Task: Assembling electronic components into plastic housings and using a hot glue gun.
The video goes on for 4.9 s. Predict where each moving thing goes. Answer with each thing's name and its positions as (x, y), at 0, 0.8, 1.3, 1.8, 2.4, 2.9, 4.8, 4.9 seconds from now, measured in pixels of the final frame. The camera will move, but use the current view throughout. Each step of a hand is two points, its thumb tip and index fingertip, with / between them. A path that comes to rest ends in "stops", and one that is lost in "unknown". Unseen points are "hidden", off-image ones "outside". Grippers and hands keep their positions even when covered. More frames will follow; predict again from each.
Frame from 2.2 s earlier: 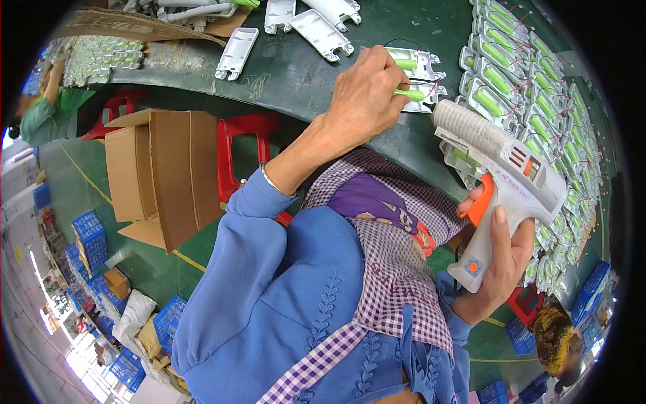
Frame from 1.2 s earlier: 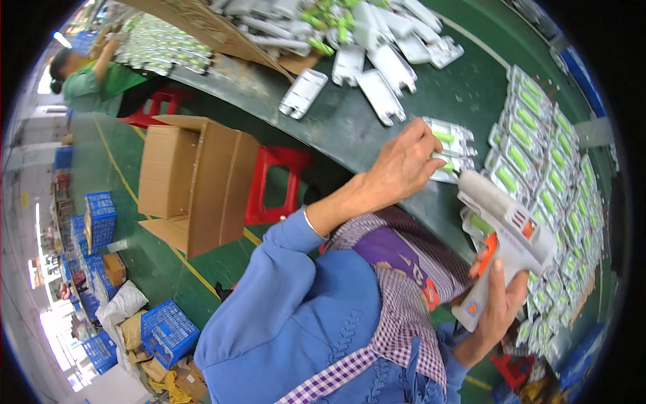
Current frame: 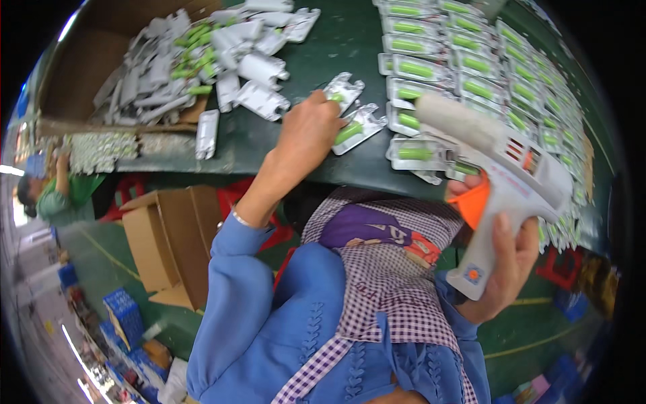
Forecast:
white hot glue gun with orange trigger: (505, 180) (599, 265) (588, 246) (594, 231) (537, 136) (485, 117) (420, 86) (419, 89)
white plastic housing: (262, 70) (262, 70) (262, 70) (262, 70) (262, 70) (264, 94) (248, 110) (248, 110)
left hand: (338, 122)/(334, 116) (514, 119)/(514, 120) (519, 137)/(519, 137) (517, 138)/(520, 137) (246, 105)/(241, 88) (254, 106)/(265, 82) (271, 138)/(254, 134) (273, 143)/(257, 136)
right hand: (504, 214)/(504, 171) (589, 302)/(588, 252) (582, 290)/(577, 248) (578, 288)/(584, 245) (542, 185)/(522, 142) (498, 168)/(487, 126) (431, 127)/(436, 113) (429, 129)/(435, 115)

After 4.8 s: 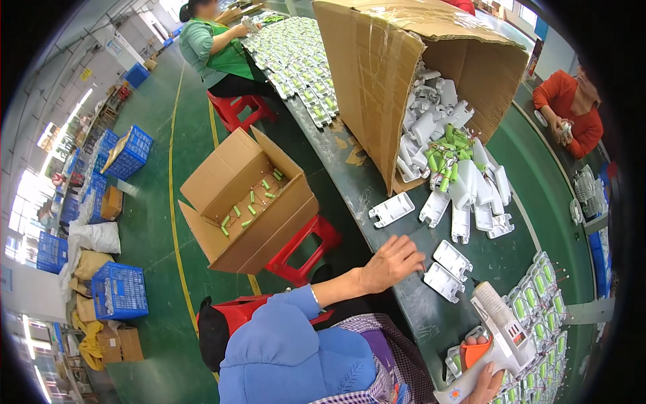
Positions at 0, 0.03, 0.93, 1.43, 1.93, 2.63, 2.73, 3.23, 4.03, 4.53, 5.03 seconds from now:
white hot glue gun with orange trigger: (504, 338) (501, 339) (483, 302) (491, 315) (489, 320) (488, 313) (489, 318) (491, 322) (512, 332) (530, 338) (527, 343)
green battery with wires: hidden hidden (415, 246) (454, 248) (453, 258) (453, 257) (454, 257) (447, 255) stops
left hand: (419, 263)/(421, 252) (417, 267)/(419, 255) (410, 249)/(408, 241) (453, 248)/(455, 238) (449, 256)/(451, 247) (448, 252)/(451, 245) (448, 256)/(451, 247) (444, 180)/(446, 174) unknown
right hand: (486, 363)/(491, 354) (484, 363)/(490, 355) (469, 318)/(477, 306) (477, 326)/(484, 315) (475, 332)/(481, 321) (472, 327)/(478, 320) (471, 329)/(478, 321) (474, 341)/(484, 326) (494, 351)/(498, 342) (507, 353)/(511, 348) (512, 356)/(514, 350)

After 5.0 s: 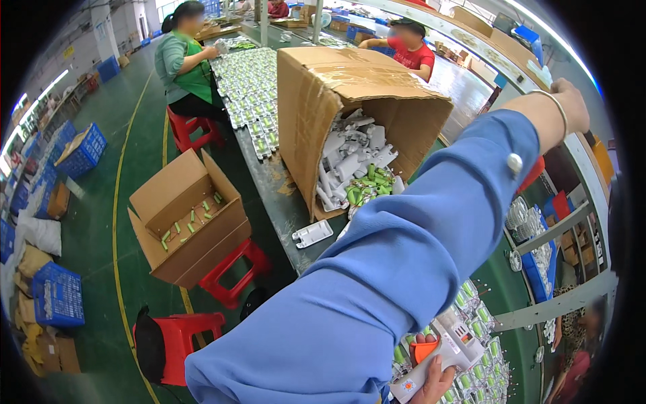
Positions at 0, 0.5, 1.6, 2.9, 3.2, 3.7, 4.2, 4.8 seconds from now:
white hot glue gun with orange trigger: (451, 345) (444, 341) (389, 343) (408, 344) (418, 352) (407, 345) stops
translucent glue stick: hidden hidden (504, 373) (483, 392) (475, 403) (472, 393) stops
left hand: (576, 134)/(574, 124) (558, 165)/(554, 171) (473, 381)/(467, 375) (457, 384)/(454, 362) (394, 256)/(393, 248) (368, 221)/(362, 213) (381, 200)/(378, 195) (375, 179)/(379, 181)
right hand: (437, 356)/(440, 354) (430, 362)/(431, 357) (367, 352)/(385, 339) (391, 363)/(403, 347) (400, 367)/(415, 352) (388, 361)/(404, 347) stops

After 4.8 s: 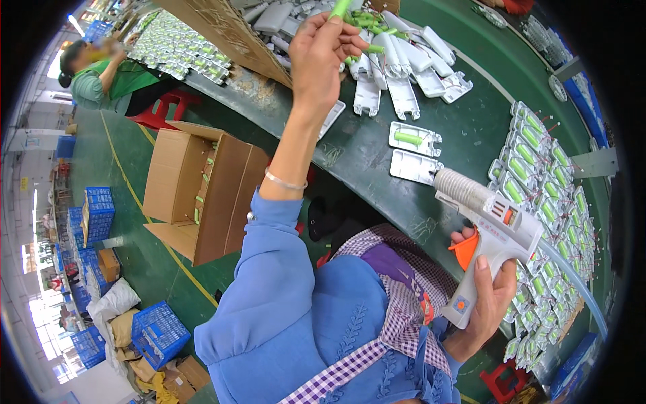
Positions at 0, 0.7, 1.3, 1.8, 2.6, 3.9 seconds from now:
white hot glue gun with orange trigger: (497, 227) (467, 207) (484, 217) (488, 231) (485, 227) (525, 261)
translucent glue stick: (578, 283) (566, 245) (567, 258) (566, 282) (566, 270) (572, 337)
green battery with wires: (340, 9) (359, 155) (375, 145) (418, 168) (421, 168) (489, 104)
left hand: (336, 20)/(346, 21) (360, 157)/(361, 147) (371, 153)/(367, 142) (409, 165)/(411, 155) (410, 165)/(411, 155) (403, 147)/(400, 142)
right hand: (482, 256)/(492, 226) (453, 234)/(461, 212) (470, 240)/(476, 222) (475, 256)/(482, 236) (467, 250)/(475, 232) (510, 292)/(522, 262)

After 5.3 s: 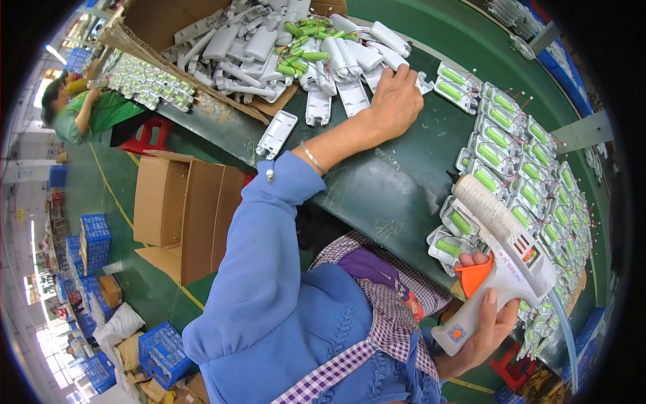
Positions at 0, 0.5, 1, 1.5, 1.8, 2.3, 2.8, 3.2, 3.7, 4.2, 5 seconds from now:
white hot glue gun with orange trigger: (510, 255) (505, 248) (502, 254) (497, 247) (493, 242) (497, 242) (459, 195) (465, 198) (474, 195) (459, 197) (477, 208)
translucent glue stick: (568, 338) (570, 329) (568, 336) (568, 322) (566, 313) (565, 318) (563, 244) (565, 253) (580, 282) (562, 245) (569, 257)
white plastic housing: (421, 84) (400, 157) (391, 157) stops
white plastic housing: (277, 134) (277, 134) (277, 134) (280, 125) (340, 179) (394, 188) stops
green battery with wires: hidden (385, 121) (385, 121) (385, 121) (385, 121) (368, 147) (357, 159) (353, 148) (345, 145) (353, 141) (356, 140)
left hand: (412, 102)/(406, 96) (385, 143)/(385, 137) (397, 108)/(386, 101) (273, 152)/(291, 135) (342, 197)/(354, 189) (390, 156)/(387, 143) (357, 164)/(355, 151) (357, 157)/(347, 127) (523, 259)/(524, 237) (350, 146)/(325, 126) (356, 145)/(349, 135)
right hand: (494, 288)/(508, 258) (490, 281)/(503, 251) (488, 286)/(503, 255) (481, 282)/(495, 250) (476, 276)/(489, 245) (479, 274)/(492, 246) (447, 219)/(454, 205) (447, 224)/(457, 206) (449, 280)/(462, 260) (443, 222)/(456, 202) (458, 230)/(466, 214)

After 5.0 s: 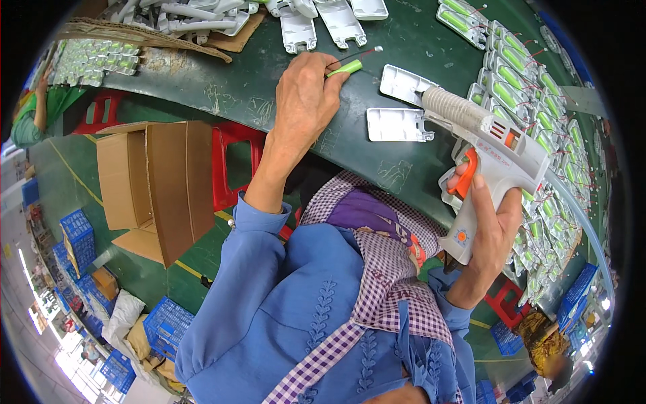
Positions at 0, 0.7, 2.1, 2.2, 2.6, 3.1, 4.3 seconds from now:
white hot glue gun with orange trigger: (497, 154) (504, 164) (503, 165) (505, 165) (503, 174) (469, 180) (487, 196)
translucent glue stick: (591, 230) (590, 249) (586, 259) (587, 257) (587, 270) (581, 254) (579, 278)
green battery with wires: (345, 69) (412, 87) (405, 79) stops
green battery with wires: hidden hidden hidden hidden outside (312, 25) (396, 121)
left hand: (345, 75)/(334, 64) (398, 85)/(399, 74) outside outside outside (290, 2)/(287, 8) (391, 122)/(388, 111)
right hand: (478, 177)/(483, 158) (485, 183)/(490, 162) (489, 196)/(500, 167) (488, 195)/(498, 165) (488, 206)/(498, 173) (456, 215)/(461, 184) (472, 228)/(479, 201)

